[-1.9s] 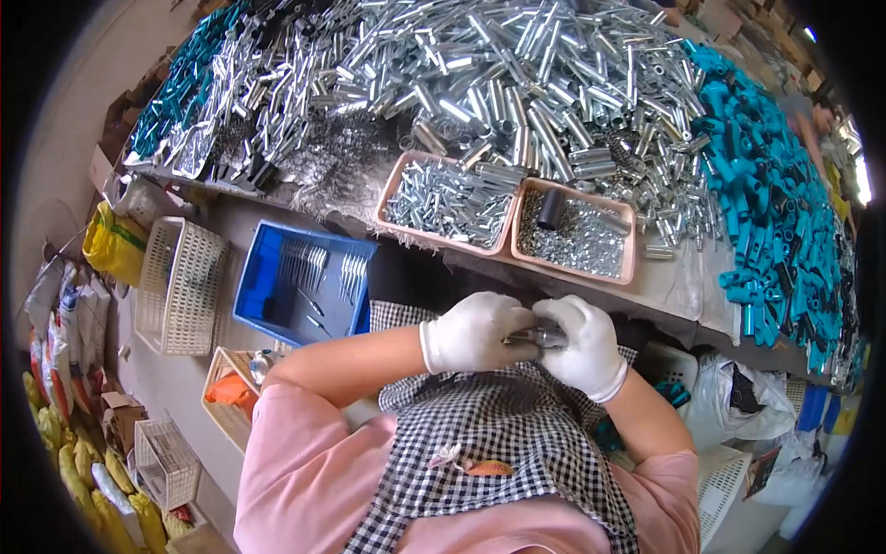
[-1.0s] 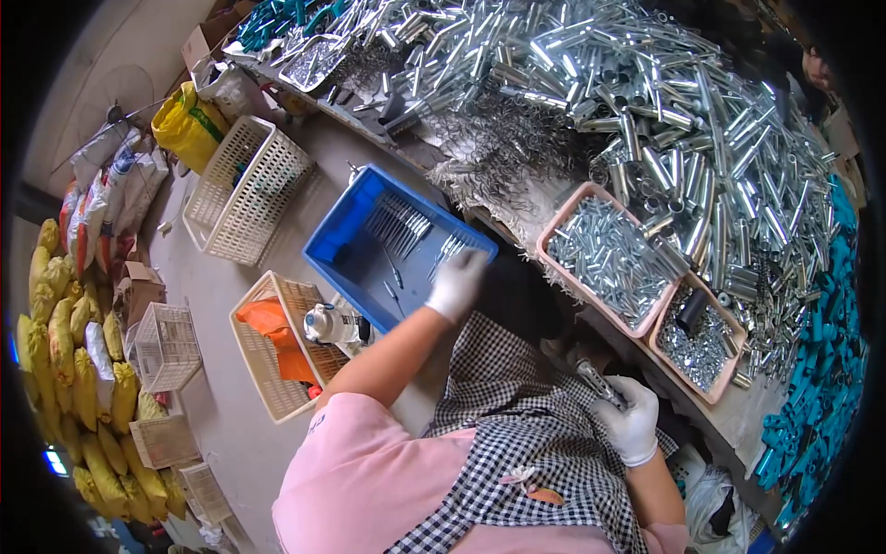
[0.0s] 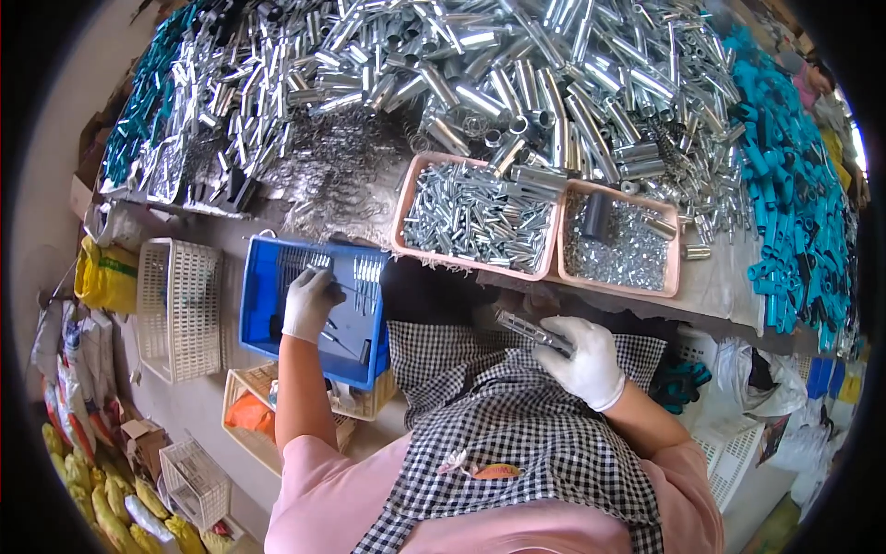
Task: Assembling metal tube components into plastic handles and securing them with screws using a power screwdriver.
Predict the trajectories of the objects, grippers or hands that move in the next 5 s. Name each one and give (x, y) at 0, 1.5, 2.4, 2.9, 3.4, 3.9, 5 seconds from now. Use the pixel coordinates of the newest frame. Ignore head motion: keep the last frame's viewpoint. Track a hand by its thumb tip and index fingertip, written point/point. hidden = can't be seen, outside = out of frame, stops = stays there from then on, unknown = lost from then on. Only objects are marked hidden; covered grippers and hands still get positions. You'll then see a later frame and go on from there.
slotted metal tube assembly: (534, 332) (595, 371) (652, 355) (687, 336) (686, 329) (684, 333) (678, 343)
left hand: (329, 271)/(332, 277) (541, 338)/(550, 334) (645, 322)/(650, 309) (727, 180)/(725, 158) (714, 144)/(715, 134) (711, 163)/(716, 151) (666, 282)/(664, 266)
right hand: (535, 353)/(546, 325) (595, 386)/(610, 365) (643, 371)/(659, 353) (680, 352)/(688, 335) (679, 346)/(686, 332) (677, 353)/(682, 336) (670, 360)/(684, 343)

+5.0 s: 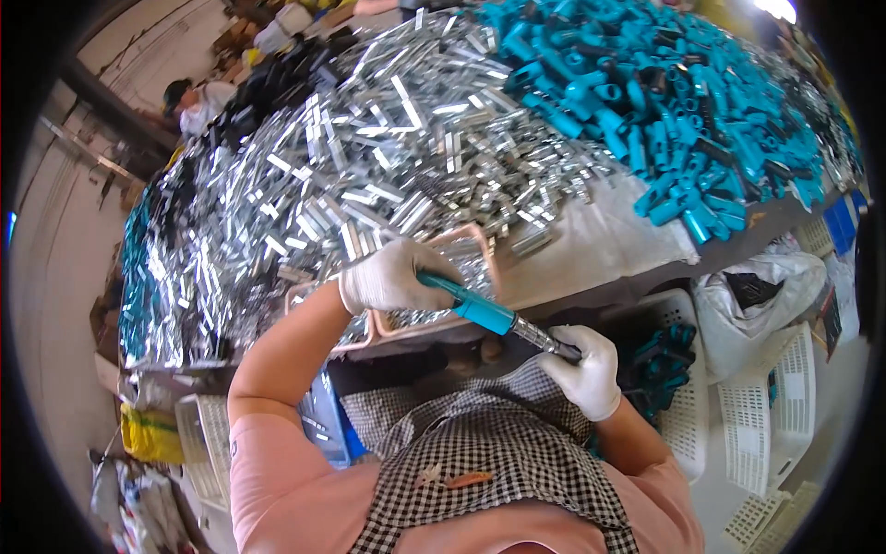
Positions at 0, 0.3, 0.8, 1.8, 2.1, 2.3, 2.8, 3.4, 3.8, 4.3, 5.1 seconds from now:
slotted metal tube assembly: (543, 341) (487, 370) hidden hidden hidden hidden hidden hidden hidden hidden hidden
teal plastic sleeve: (471, 305) (407, 359) (408, 416) (430, 366) (442, 386) (448, 391) (456, 419) (468, 367) (465, 367) (448, 357) (472, 390)
left hand: (445, 302)/(454, 286) (384, 368)/(392, 348) (383, 397)/(401, 404) (356, 305)/(359, 289) (411, 386)/(405, 377) (425, 393)/(414, 388) (440, 435)/(434, 402) (425, 314)/(408, 317) (431, 298)/(422, 300) (406, 335)/(408, 327) (441, 396)/(448, 374)
right hand: (542, 360)/(552, 336) (487, 388)/(491, 364) (412, 441)/(414, 406) (438, 390)/(444, 367) (439, 399)/(449, 380) (442, 405)/(447, 384) (458, 435)/(454, 408) (494, 400)/(487, 364) (493, 398)/(487, 361) (481, 384)/(478, 353) (486, 412)/(470, 371)

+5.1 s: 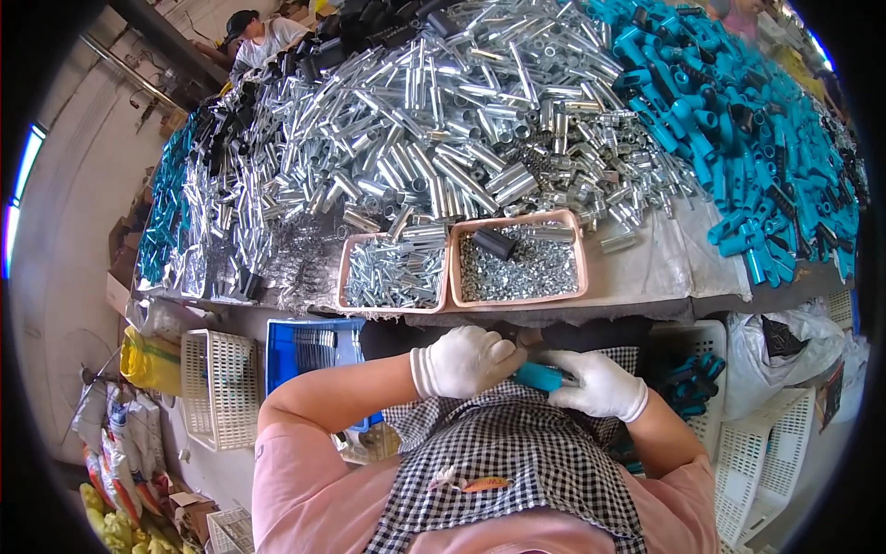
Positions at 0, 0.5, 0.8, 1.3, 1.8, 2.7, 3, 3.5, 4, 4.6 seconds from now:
slotted metal tube assembly: hidden hidden (586, 381) (568, 394) hidden hidden hidden hidden hidden (570, 411)
teal plastic sleeve: (537, 377) (570, 317) (559, 312) (535, 341) (534, 364) (533, 380) (542, 368) (537, 375) (578, 325) (544, 342)
left hand: (502, 378)/(514, 357) (514, 282)/(496, 279) (491, 262)/(489, 260) (514, 335)/(521, 325) (512, 374)/(526, 337) (511, 396)/(506, 373) (521, 383)/(511, 367) (516, 390)/(516, 364) (516, 239)/(482, 232) (473, 235)/(486, 220)
right hand: (548, 402)/(538, 357) (581, 363)/(573, 311) (574, 349)/(560, 314) (550, 350)/(523, 330) (542, 395)/(529, 353) (548, 398)/(547, 367) (559, 380)/(556, 351) (548, 400)/(541, 351) (590, 365)/(572, 322) (575, 368)/(538, 345)

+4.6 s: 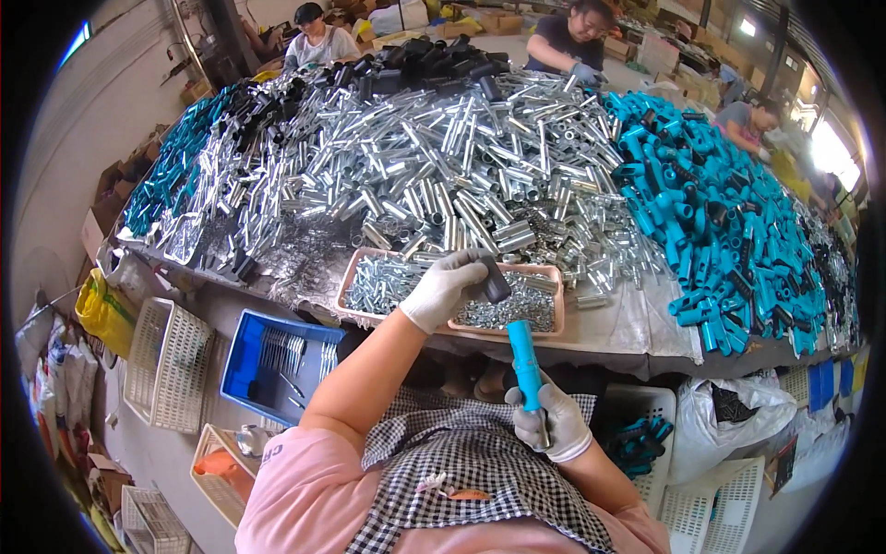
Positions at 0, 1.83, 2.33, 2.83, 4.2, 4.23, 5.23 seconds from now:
slotted metal tube assembly: (541, 427) (456, 440) (459, 437) hidden hidden hidden hidden
teal plastic sleeve: (526, 364) (461, 409) (466, 408) (467, 404) hidden hidden hidden
black grip sleeve: (491, 280) (467, 375) (475, 374) (478, 362) (490, 384) (493, 383) (492, 374)
left hand: (481, 268)/(493, 259) (469, 336)/(492, 344) (478, 340)/(501, 350) (476, 378)/(490, 385) (500, 405)/(489, 381) (502, 404)/(491, 379) (502, 395)/(490, 377)

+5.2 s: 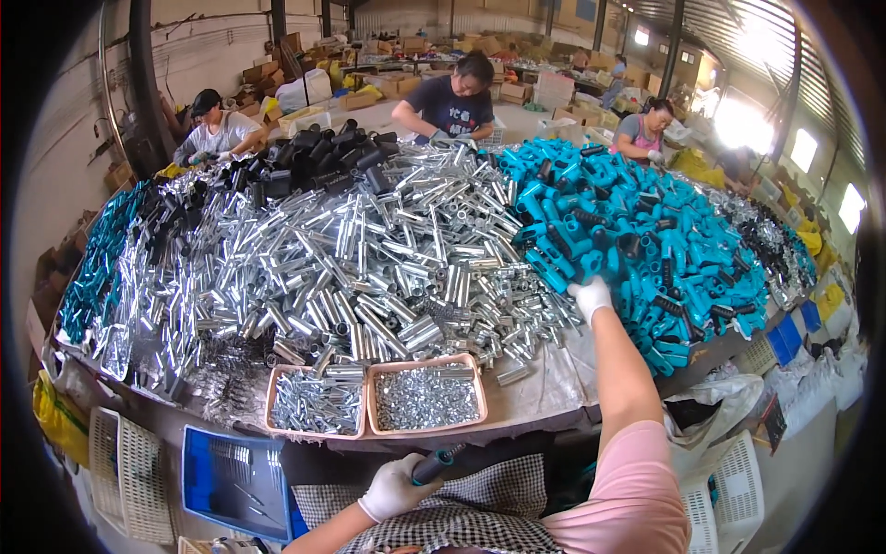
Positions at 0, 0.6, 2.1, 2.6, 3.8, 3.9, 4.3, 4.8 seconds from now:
black grip sleeve: (431, 467) (432, 485) (415, 491) (424, 510) (394, 462) (390, 452) (385, 461) (417, 508)
teal pistol-grip handle: hidden (594, 381) (489, 484) (477, 485) (456, 486) (452, 448) (446, 447) (464, 498)
left hand: (446, 483)/(430, 468) (434, 498)/(421, 482) (400, 503)/(398, 488) (419, 531)/(428, 514) (373, 449)/(371, 439) (374, 456)/(373, 442) (387, 470)/(382, 458) (416, 505)/(413, 494)
right hand: (574, 286)/(586, 283) (600, 367)/(576, 343) (482, 496)/(465, 473) (470, 510)/(448, 509) (476, 458)/(423, 463) (487, 484)/(461, 444) (478, 473)/(461, 445) (472, 494)/(450, 464)

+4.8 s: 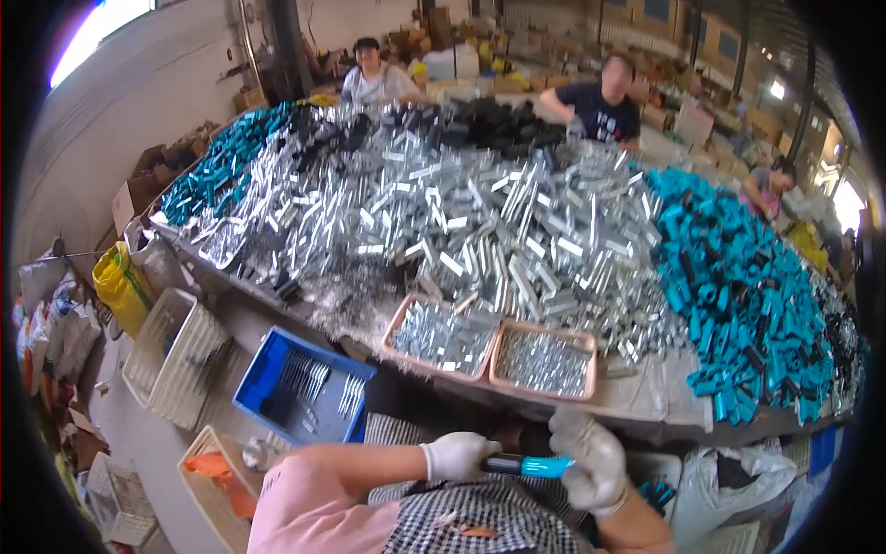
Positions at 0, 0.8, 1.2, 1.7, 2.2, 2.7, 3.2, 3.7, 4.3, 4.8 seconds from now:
slotted metal tube assembly: hidden hidden hidden hidden hidden (506, 329) (499, 382) (493, 424) hidden hidden
teal plastic sleeve: hidden hidden hidden hidden hidden (518, 368) (503, 406) hidden hidden hidden
black grip sleeve: (503, 464) (498, 433) (505, 458) (506, 460) (507, 428) (532, 409) (498, 422) hidden hidden hidden
teal pistol-grip handle: (550, 467) (557, 420) (552, 452) (542, 457) (544, 410) (548, 456) (512, 442) (421, 472) hidden hidden
left hand: (491, 465)/(492, 454) (500, 448)/(496, 442) (494, 469)/(494, 456) (491, 468)/(495, 456) (490, 445)/(491, 431) (496, 345)/(505, 327) (526, 394)/(515, 406) (492, 438)/(491, 452) (493, 443)/(504, 438) (504, 467)/(514, 451)
right hand: (575, 456)/(566, 423) (592, 428)/(581, 407) (563, 448)/(559, 420) (556, 451)/(551, 420) (545, 447)/(558, 404) (538, 465)/(554, 426) (576, 419)/(582, 400) (629, 344)/(631, 336) (630, 327)/(636, 316) (510, 462)/(502, 449)

